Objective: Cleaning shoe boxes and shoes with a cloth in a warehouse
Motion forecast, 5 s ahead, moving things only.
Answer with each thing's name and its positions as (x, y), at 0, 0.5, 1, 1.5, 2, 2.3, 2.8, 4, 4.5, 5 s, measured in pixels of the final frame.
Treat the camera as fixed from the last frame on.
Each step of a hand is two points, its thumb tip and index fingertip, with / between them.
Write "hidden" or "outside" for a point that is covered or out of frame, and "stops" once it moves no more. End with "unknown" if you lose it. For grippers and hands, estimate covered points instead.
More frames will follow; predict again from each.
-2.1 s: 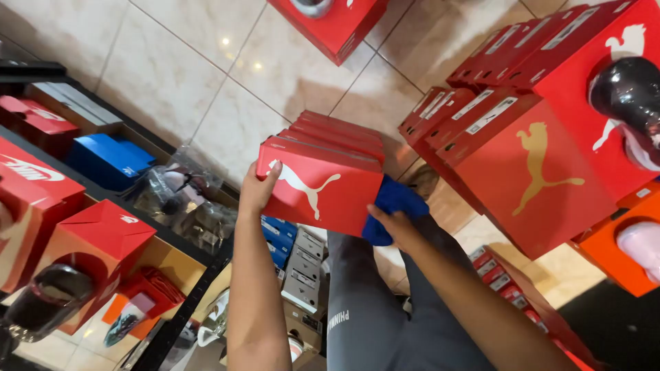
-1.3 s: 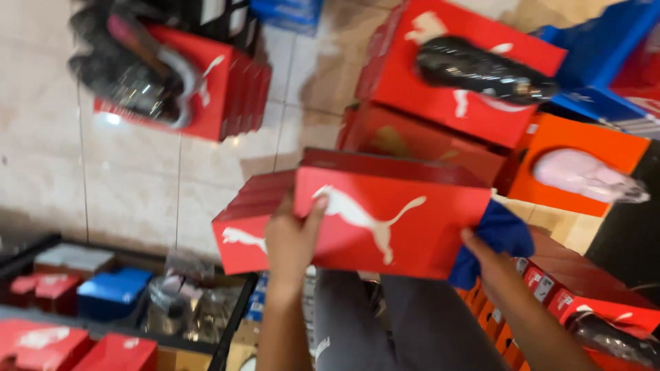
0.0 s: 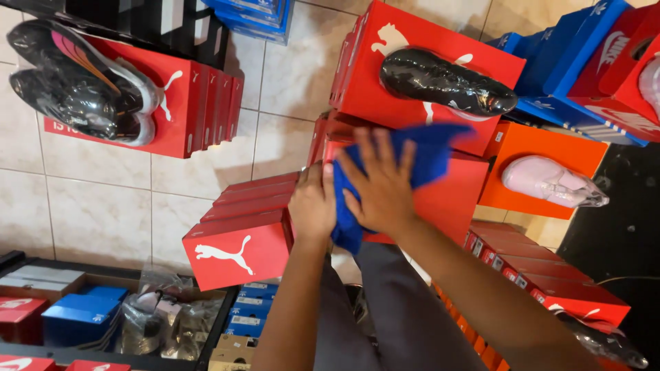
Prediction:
blue cleaning cloth: (392, 170) (436, 186) (414, 182) (358, 172) (417, 175) (418, 199) (386, 201) (343, 207) (348, 205) (372, 294)
red Puma shoe box: (407, 193) (396, 185) (401, 191) (400, 199) (398, 195) (399, 198) (399, 193) (394, 191) (395, 195) (401, 216)
left hand: (330, 168)/(324, 167) (330, 169)/(321, 166) (336, 173)/(320, 165) (333, 177)/(322, 164) (330, 172)/(319, 164) (336, 163)/(321, 149) (329, 159)/(320, 143) (350, 171)/(314, 152) (349, 177)/(316, 155) (342, 318)/(335, 272)
right hand: (343, 189)/(336, 151) (412, 209)/(425, 169) (416, 184)/(410, 142) (360, 184)/(341, 136) (386, 209)/(396, 162) (396, 258)/(382, 217) (356, 239)/(359, 199) (344, 217)/(335, 218) (342, 210)/(330, 226) (392, 317)/(384, 285)

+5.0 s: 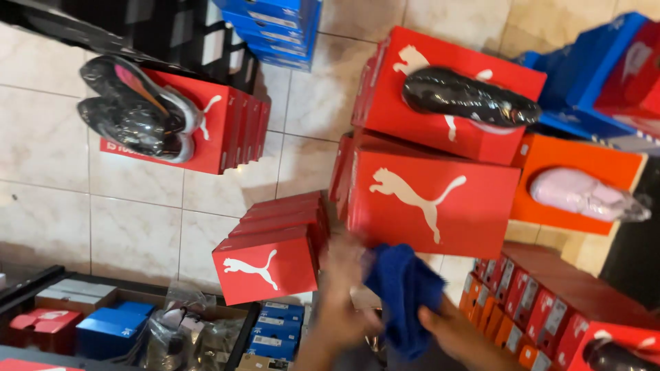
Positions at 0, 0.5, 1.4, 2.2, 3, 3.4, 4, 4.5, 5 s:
blue cleaning cloth: (402, 294) (330, 224) (367, 148) (363, 243) (575, 81) (482, 67) (574, 80) (530, 80) (459, 113)
red Puma shoe box: (431, 202) (435, 203) (455, 184) (477, 202) (480, 130) (485, 130) (490, 129) (474, 129) (474, 126)
left hand: (376, 302)/(369, 256) (322, 234)/(318, 223) (369, 151)/(366, 154) (347, 239)/(358, 244) (594, 100)/(605, 83) (468, 91)/(477, 68) (604, 98)/(604, 86) (530, 97)/(539, 71) (467, 145)/(474, 132)
right hand: (423, 315)/(413, 285) (452, 212)/(481, 168) (447, 197)/(474, 153) (555, 207)/(554, 185) (560, 155)/(567, 118) (556, 165)/(566, 114) (556, 170)/(560, 116) (541, 169)/(547, 119) (544, 171)/(557, 122)

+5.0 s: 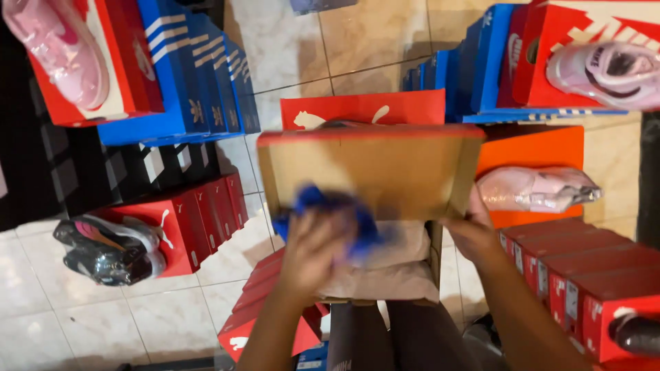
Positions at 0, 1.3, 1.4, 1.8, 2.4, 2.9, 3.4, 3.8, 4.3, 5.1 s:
blue cleaning cloth: (330, 218) hidden hidden (582, 213) (491, 156) (483, 150) (478, 183) (508, 240) (461, 317) (364, 321)
red Puma shoe box: (369, 206) (516, 245) (560, 229) (602, 165) (532, 121) (512, 113) (578, 202) stops
red Puma shoe box: (258, 335) (258, 335) (258, 335) (258, 335) (258, 335) (258, 335) (258, 335) (258, 335) (258, 335) (314, 334)
right hand: (453, 228)/(457, 177) outside outside outside (592, 122)/(596, 107) (550, 122)/(571, 102) (538, 124)/(538, 117) (528, 230)/(517, 220) (475, 331)/(465, 295) (365, 314)/(365, 302)

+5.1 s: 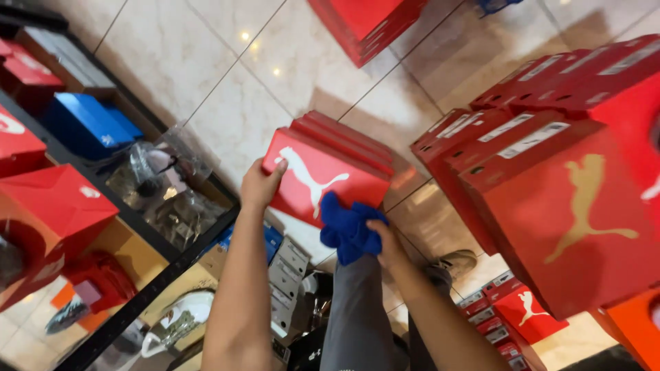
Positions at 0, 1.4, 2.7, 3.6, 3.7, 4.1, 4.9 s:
blue cleaning cloth: (351, 227) outside outside outside outside outside outside
red Puma shoe box: (322, 182) outside outside outside outside outside outside
left hand: (287, 163)/(271, 159) (650, 219)/(609, 182) (602, 195)/(578, 166) outside outside outside/(617, 163) outside/(621, 163)
right hand: (366, 221)/(366, 212) (658, 298)/outside outside (614, 312)/outside (637, 346)/outside (639, 273)/outside outside

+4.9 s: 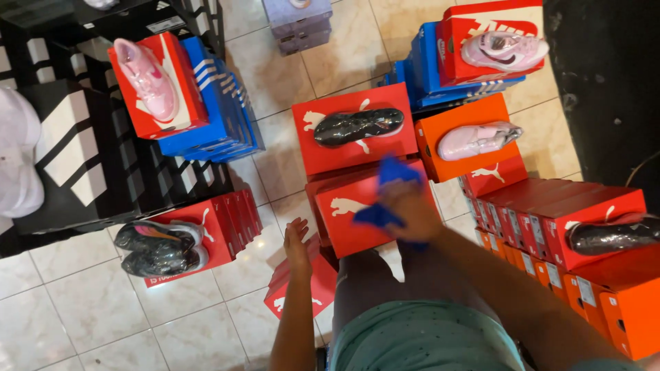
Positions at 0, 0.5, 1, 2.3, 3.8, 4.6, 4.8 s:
blue cleaning cloth: (394, 201) (353, 220) (370, 206) (419, 221) (330, 268) (338, 263) (381, 252)
red Puma shoe box: (376, 211) (363, 212) (376, 204) (367, 207) (333, 233) (330, 235) (326, 235)
left hand: (286, 222)/(299, 217) (287, 221)/(294, 213) (320, 205)/(311, 199) (334, 201)/(311, 205) (317, 267)/(315, 267) (329, 259)/(326, 261) (371, 251)/(365, 249)
right hand: (383, 227)/(376, 197) (356, 253)/(343, 225) (363, 242)/(356, 209) (415, 218)/(420, 204) (325, 222)/(315, 197) (318, 223)/(309, 198) (317, 223)/(308, 198)

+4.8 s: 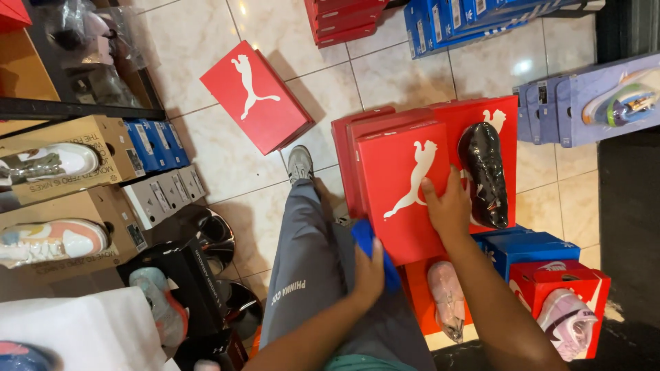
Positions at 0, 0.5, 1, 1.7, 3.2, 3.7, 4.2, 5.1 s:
blue cleaning cloth: (374, 255) (367, 248) (420, 123) (426, 117) (332, 227) (555, 226) (498, 265) (525, 243)
red Puma shoe box: (405, 192) (400, 193) (404, 202) (403, 198) (410, 208) (469, 216) (464, 222) (479, 218)
left hand: (377, 244)/(371, 232) (371, 234)/(364, 225) (454, 120)/(435, 113) (455, 131)/(446, 116) (338, 230)/(325, 214) (561, 288)/(584, 230) (482, 305)/(503, 291) (508, 292)/(536, 268)
right hand: (425, 182)/(451, 167) (421, 181)/(445, 167) (422, 181)/(446, 167) (422, 184)/(447, 168) (452, 195)/(466, 172) (560, 318)/(566, 252) (546, 309)/(552, 254) (559, 312)/(562, 254)

